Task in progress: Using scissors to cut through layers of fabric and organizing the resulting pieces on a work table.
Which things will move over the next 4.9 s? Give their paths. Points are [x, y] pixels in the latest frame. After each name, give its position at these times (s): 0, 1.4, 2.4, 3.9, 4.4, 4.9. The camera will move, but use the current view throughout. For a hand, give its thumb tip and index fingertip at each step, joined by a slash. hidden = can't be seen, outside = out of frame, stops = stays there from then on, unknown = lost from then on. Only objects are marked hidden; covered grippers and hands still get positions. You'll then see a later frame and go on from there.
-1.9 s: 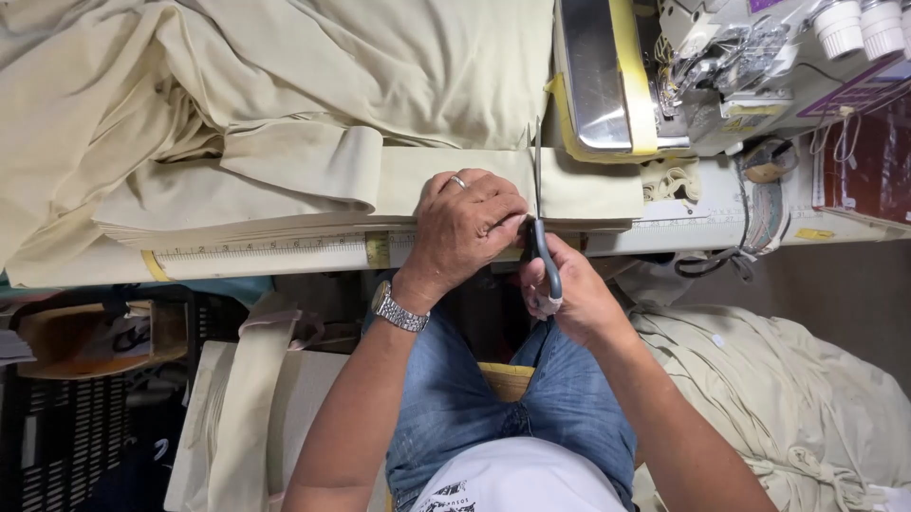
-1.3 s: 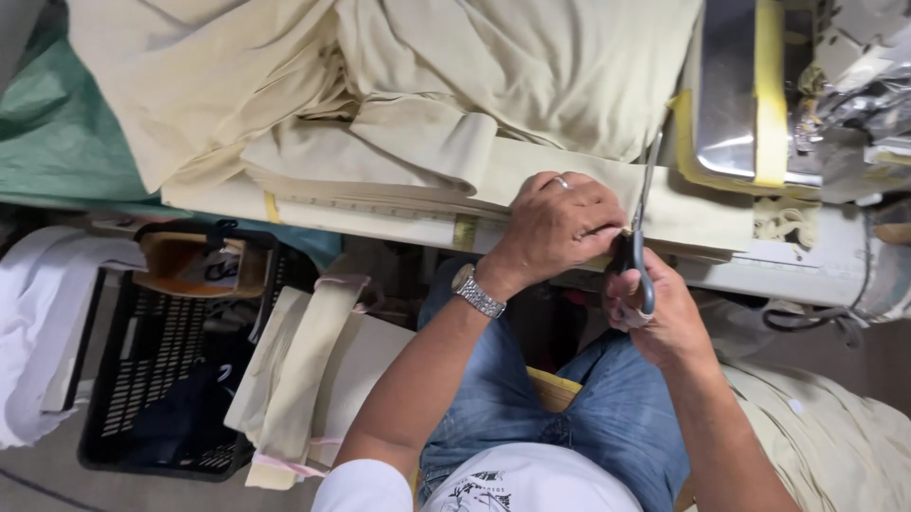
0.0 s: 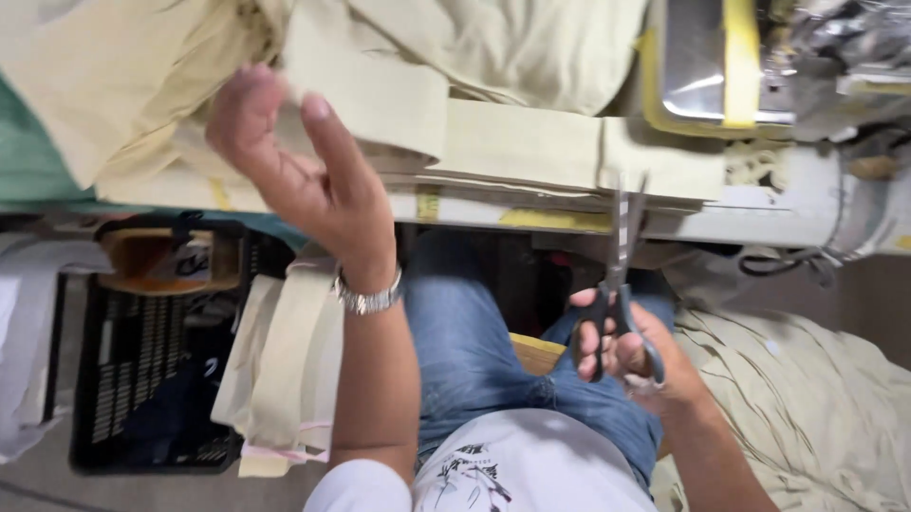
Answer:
dark-handled scissors: [616, 282] [739, 231] [623, 281] [597, 225] [600, 200] [606, 189]
layered cream fabric strips: [420, 131] [436, 133] [440, 141] [442, 138] [445, 129] [444, 129]
cream fabric offcut: [662, 156] [761, 157] stops
left hand: [300, 101]/[276, 81] [579, 182]/[580, 169] [584, 184]/[584, 178] [594, 178]/[592, 173] stops
right hand: [630, 345]/[577, 299] [775, 241]/[701, 226] [615, 332]/[593, 292] [576, 264]/[569, 242] [584, 236]/[570, 222] [588, 223]/[574, 210]

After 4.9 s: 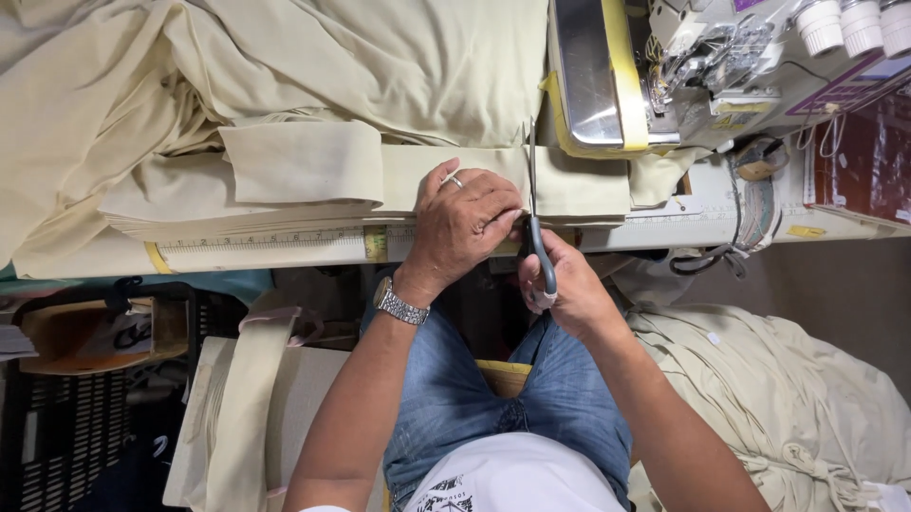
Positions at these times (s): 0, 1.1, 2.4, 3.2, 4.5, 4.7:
dark-handled scissors: [534, 222] [550, 214] [673, 261] [536, 312] [532, 268] [530, 252]
cream fabric offcut: hidden [587, 187] [668, 180] stops
left hand: [519, 211]/[517, 207] [517, 215]/[515, 214] [502, 219]/[502, 212] [514, 204]/[511, 214] [514, 211]/[512, 212] [517, 212]/[514, 213]
right hand: [521, 255]/[510, 243] [536, 250]/[527, 241] [683, 279]/[629, 260] [535, 361]/[520, 324] [522, 308]/[509, 290] [515, 292]/[507, 271]

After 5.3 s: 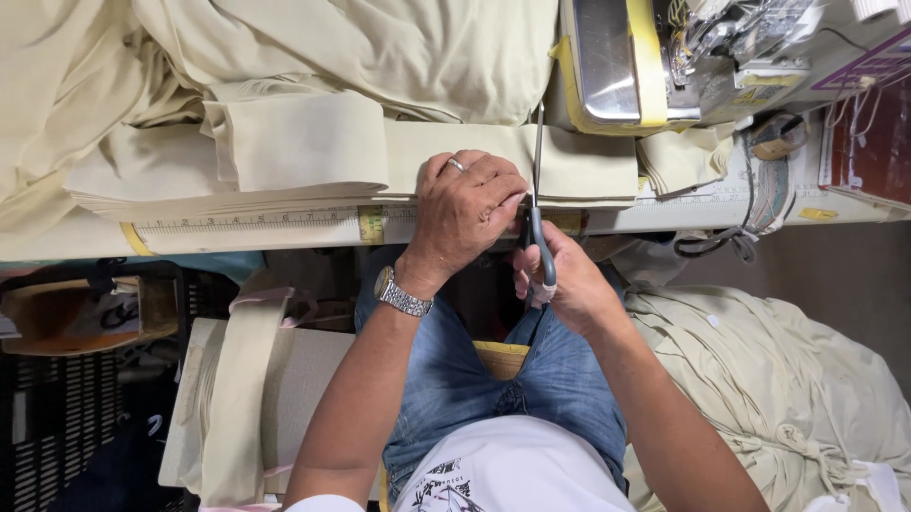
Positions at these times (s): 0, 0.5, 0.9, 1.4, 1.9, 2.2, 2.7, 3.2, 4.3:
dark-handled scissors: [535, 208] [539, 199] [553, 197] [544, 300] [541, 287] [538, 234] [539, 227] [539, 208] [582, 292]
left hand: [522, 193]/[521, 194] [522, 195]/[522, 195] [522, 196]/[520, 195] [467, 199]/[483, 172] [524, 185]/[516, 189] [523, 190]/[517, 193] stops
right hand: [527, 247]/[512, 243] [532, 239]/[517, 233] [537, 230]/[525, 217] [543, 358]/[524, 314] [534, 341]/[525, 302] [521, 277]/[516, 246] [522, 267]/[516, 248] [522, 247]/[515, 233] [584, 336]/[558, 311]

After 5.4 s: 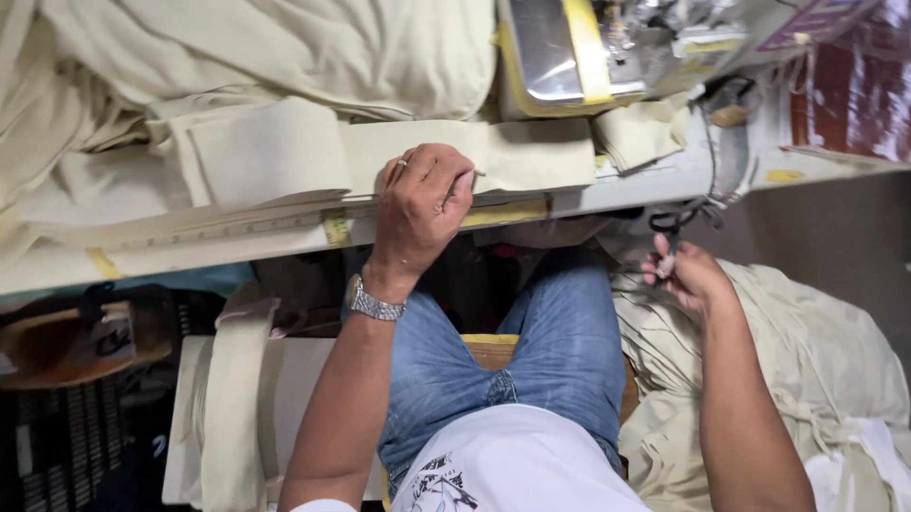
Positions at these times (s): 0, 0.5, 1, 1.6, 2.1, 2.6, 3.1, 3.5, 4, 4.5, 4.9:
dark-handled scissors: [665, 232] [636, 314] [520, 293] [514, 285] [504, 241] [502, 230] [500, 206] [500, 190] [524, 233] [516, 287] [512, 282]
layered cream fabric strips: [330, 164] [335, 157] [334, 165] [331, 168] [329, 167] [326, 166] [326, 165] [325, 165] [310, 161] [327, 168] [328, 168]
left hand: [466, 173]/[470, 175] [418, 196]/[419, 182] [490, 190]/[480, 191] [484, 181]/[478, 187] [485, 190]/[480, 189] [483, 189]/[479, 191] [483, 192]/[480, 194] [481, 191]/[481, 192] [253, 153]/[238, 138] [479, 186]/[473, 193] [484, 183]/[483, 188]
right hand: [657, 235]/[656, 247] [602, 338]/[613, 311] [526, 344]/[510, 305] [520, 340]/[504, 304] [498, 281]/[486, 259] [492, 275]/[486, 255] [488, 257]/[484, 241] [494, 236]/[487, 227] [514, 293]/[501, 245] [512, 345]/[500, 304] [506, 335]/[495, 298]

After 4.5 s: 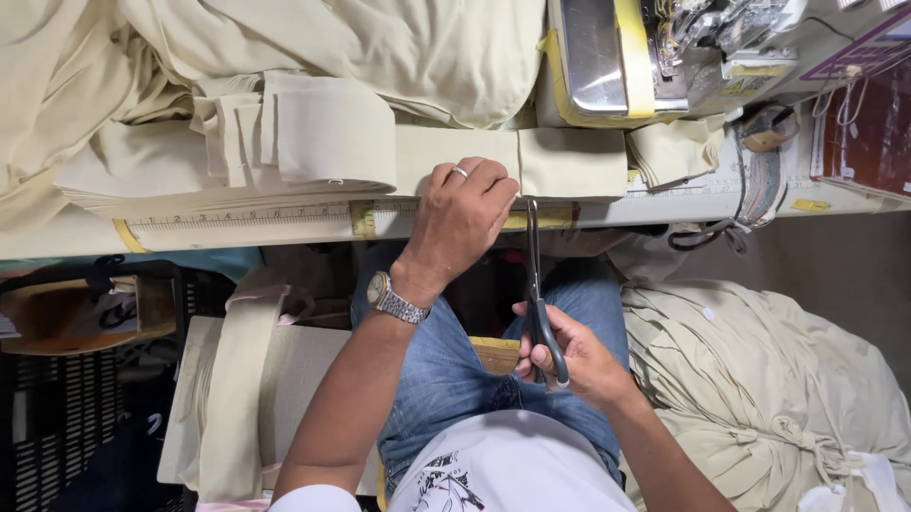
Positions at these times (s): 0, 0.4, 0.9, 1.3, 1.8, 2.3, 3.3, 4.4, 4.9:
dark-handled scissors: [535, 294] [531, 289] [526, 242] [529, 230] [530, 203] [531, 192] [540, 278] [711, 261] [668, 319]
cream fabric offcut: [574, 164] [574, 164] [574, 164] [574, 164] [574, 164] [574, 164] [574, 164] [785, 237] hidden
left hand: [510, 190]/[504, 196] [516, 188]/[514, 192] [514, 190]/[512, 190] [516, 193]/[514, 193] [518, 195]/[514, 197] [516, 196]/[514, 196] [320, 134]/[308, 122] [512, 199]/[508, 186] [511, 202]/[507, 189]
right hand: [528, 352]/[517, 310] [522, 341]/[512, 304] [512, 282]/[505, 256] [508, 272]/[506, 253] [510, 247]/[509, 239] [513, 233]/[512, 228] [549, 323]/[512, 295] [709, 252]/[692, 261] [641, 320]/[651, 311]

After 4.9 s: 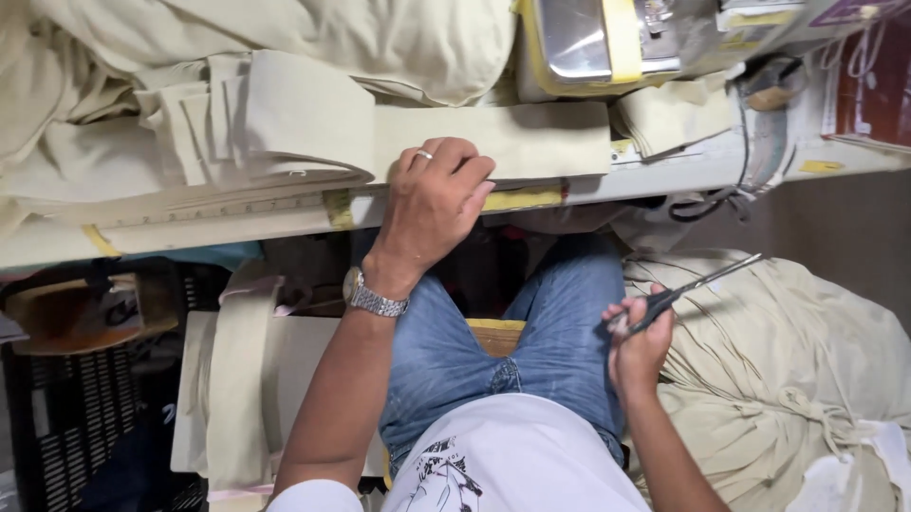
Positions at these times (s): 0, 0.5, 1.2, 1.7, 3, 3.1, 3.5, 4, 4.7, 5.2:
dark-handled scissors: [669, 296] [527, 279] [507, 219] [509, 212] [516, 174] [513, 180] [517, 171] [501, 260] [663, 201] [521, 277]
cream fabric offcut: hidden hidden hidden hidden [553, 145] [553, 145] [553, 145] [553, 145] [668, 123] [666, 127]
left hand: [493, 183]/[489, 170] [487, 166]/[486, 168] [489, 175]/[485, 173] [489, 176]/[489, 177] [490, 182]/[488, 180] [490, 181]/[485, 180] [489, 180]/[485, 177] [330, 161]/[328, 147] [496, 180]/[494, 176] [489, 166]/[488, 170]
right hand: [641, 298]/[652, 288] [519, 328]/[508, 287] [496, 260]/[486, 234] [496, 254]/[489, 235] [498, 218]/[492, 204] [497, 223]/[494, 206] [504, 213]/[494, 197] [523, 304]/[476, 288] [674, 211]/[628, 198] [514, 336]/[503, 293]

